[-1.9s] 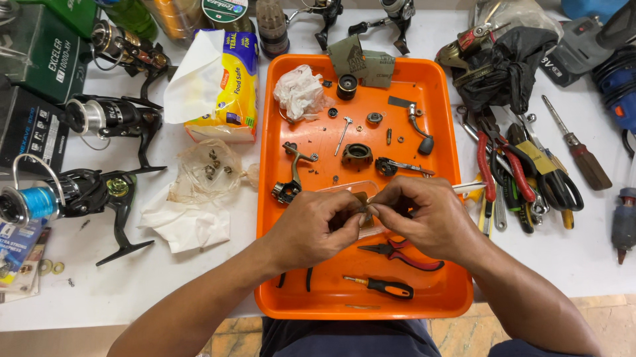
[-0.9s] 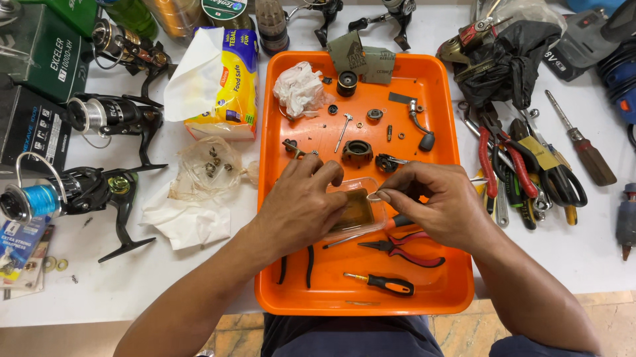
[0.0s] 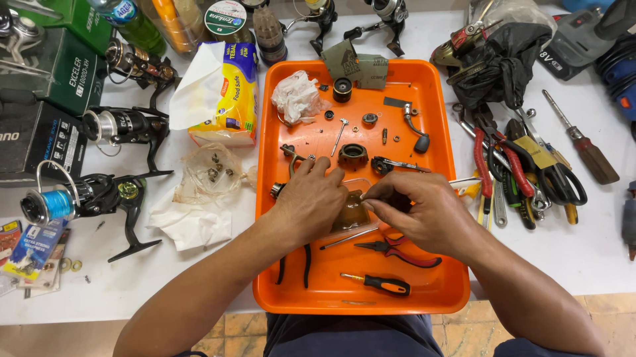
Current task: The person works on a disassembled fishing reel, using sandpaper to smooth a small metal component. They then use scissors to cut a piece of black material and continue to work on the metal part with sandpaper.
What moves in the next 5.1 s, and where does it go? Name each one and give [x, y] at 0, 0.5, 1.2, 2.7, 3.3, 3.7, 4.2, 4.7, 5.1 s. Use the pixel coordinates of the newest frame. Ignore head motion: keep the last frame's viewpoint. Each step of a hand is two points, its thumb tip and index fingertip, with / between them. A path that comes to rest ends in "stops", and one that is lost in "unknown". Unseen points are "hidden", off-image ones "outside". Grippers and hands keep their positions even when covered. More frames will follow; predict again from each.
white-handled toothbrush: [419, 190] [418, 187] [415, 185] [412, 185] [413, 184] [410, 185] stops
silver metal washer: hidden hidden hidden [346, 207] [354, 211] [340, 203] [334, 203] [320, 168] [319, 162]
left hand: [333, 205]/[331, 199] [346, 208]/[340, 206] [345, 202]/[348, 197] [341, 205]/[342, 206] [353, 209]/[348, 218] [341, 203]/[338, 201] [332, 200]/[330, 198] [318, 168]/[316, 167] [307, 131]/[302, 130]
right hand: [369, 201]/[366, 199] [374, 198]/[372, 195] [368, 195]/[359, 188] [369, 195]/[358, 189] [364, 215]/[360, 213] [372, 198]/[367, 184] [381, 187]/[376, 174] [389, 174]/[389, 165] [388, 173]/[387, 164]

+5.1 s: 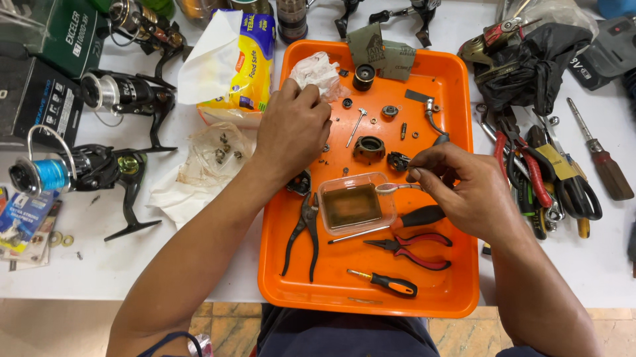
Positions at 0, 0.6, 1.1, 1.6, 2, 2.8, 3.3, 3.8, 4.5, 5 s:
white-handled toothbrush: [433, 185] [435, 186] [431, 187] [433, 194] [430, 199] [425, 202] stops
silver metal washer: [341, 153] [339, 144] [338, 137] stops
left hand: [327, 119]/[321, 117] [342, 134]/[336, 131] [340, 192]/[350, 173] [340, 186]/[344, 185] [356, 188]/[349, 189] [344, 200]/[352, 188] [351, 214]/[342, 218] [351, 214]/[344, 212] [373, 202]/[370, 191] [363, 193]/[367, 177]
right hand: [414, 172]/[413, 163] [413, 174]/[412, 164] [415, 185]/[406, 176] [419, 208]/[415, 198] [414, 213]/[412, 207] [408, 219]/[406, 211] [406, 216]/[399, 208] [406, 216]/[399, 207] [406, 205]/[406, 202] [385, 198]/[379, 190]

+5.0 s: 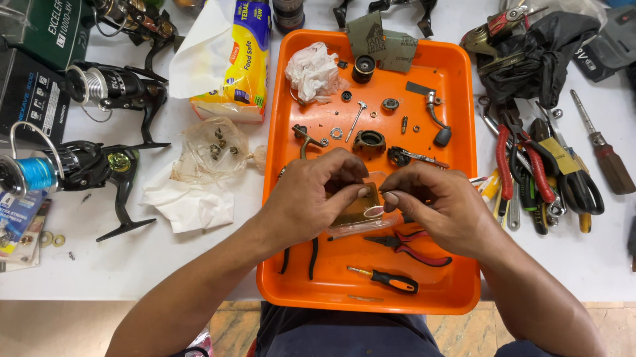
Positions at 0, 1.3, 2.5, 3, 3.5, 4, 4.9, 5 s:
small metal reel component: [365, 188] [372, 209] [375, 198] stops
left hand: [365, 190]/[369, 173] [376, 209]/[375, 171] [374, 199]/[378, 197] [374, 200]/[378, 198] [374, 198]/[378, 199] [371, 200]/[377, 200] [368, 198]/[369, 201] [369, 198]/[370, 202]
right hand: [387, 195]/[381, 186] [381, 200]/[383, 196] [380, 195]/[384, 197] [383, 194]/[388, 198] [383, 193]/[388, 197] stops

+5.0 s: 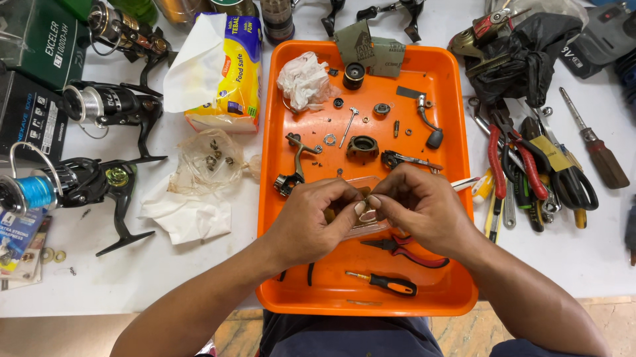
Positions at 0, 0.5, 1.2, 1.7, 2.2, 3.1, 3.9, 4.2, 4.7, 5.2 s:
left hand: [361, 204]/[362, 208] [359, 201]/[362, 206] [357, 199]/[359, 208] [359, 203]/[363, 207] [361, 214]/[365, 211] [366, 213]/[366, 211] [365, 213]/[359, 212] [362, 217]/[352, 220] [353, 214]/[346, 216] [362, 215]/[350, 212]
right hand: [374, 201]/[377, 198] [371, 205]/[375, 205] [370, 204]/[376, 204] [371, 200]/[372, 193] [366, 205]/[372, 208] [379, 203]/[374, 203] [409, 106]/[408, 105] [410, 57]/[410, 41] [393, 46]/[396, 41] [392, 63]/[393, 45]

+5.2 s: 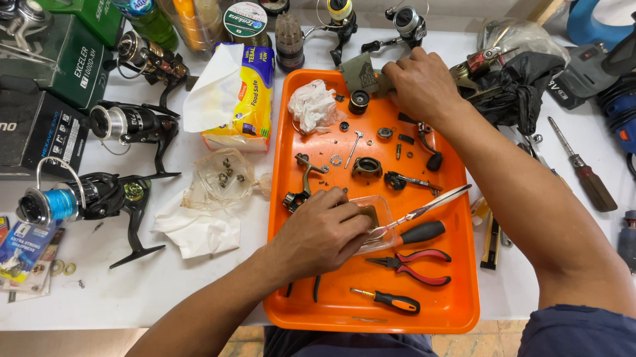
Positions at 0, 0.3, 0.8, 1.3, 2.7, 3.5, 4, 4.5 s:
large creased black sandpaper sheet with green backing: [386, 83] [401, 73] [377, 153] [355, 161] [318, 132] [306, 119] stops
smaller grey sandpaper sheet with green backing: [359, 73] [359, 73] [359, 73] [359, 73] [354, 69] [374, 100] [390, 122] [409, 75]
left hand: [372, 231]/[360, 228] [368, 221]/[363, 215] [352, 196]/[339, 178] [332, 180]/[327, 192] [293, 149]/[289, 159] [275, 141]/[276, 140] [279, 142]/[280, 143] [286, 141]/[283, 149]
right hand: [395, 91]/[396, 76] [409, 75]/[416, 66] [392, 147]/[381, 138] [364, 174]/[369, 122] [355, 61]/[370, 65] [401, 97]/[386, 95] [396, 120]/[397, 128] [405, 73]/[430, 90]

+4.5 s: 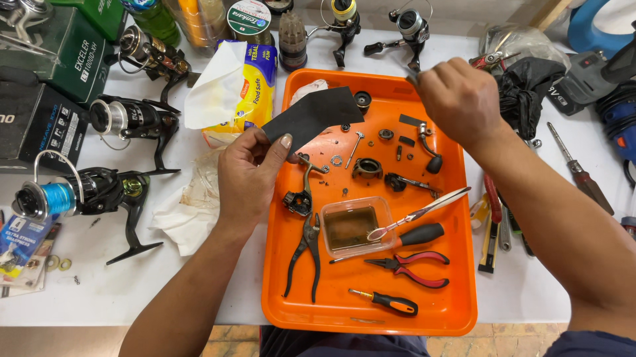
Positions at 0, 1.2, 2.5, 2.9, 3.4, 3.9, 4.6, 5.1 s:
large creased black sandpaper sheet with green backing: [313, 116] [317, 120] [354, 153] [342, 152] [336, 154] [331, 151] [333, 119] [340, 126]
smaller grey sandpaper sheet with green backing: [413, 76] [380, 93] [389, 95] stops
black-handled scissors: [556, 194] [556, 194] [561, 196] [558, 195] [565, 196] [635, 161] [413, 138] [400, 142]
left hand: [290, 139]/[286, 147] [293, 144]/[289, 152] [331, 172]/[328, 176] [322, 173]/[329, 153] [316, 172]/[328, 160] [311, 166]/[317, 155] [313, 137]/[316, 132] [319, 152]/[323, 140]
right hand: [409, 74]/[434, 91] [379, 90]/[396, 78] [567, 204]/[580, 189] [571, 205]/[576, 204] [573, 212]/[585, 206] [625, 211]/[626, 183] [409, 187]/[419, 148] [403, 192]/[409, 160]

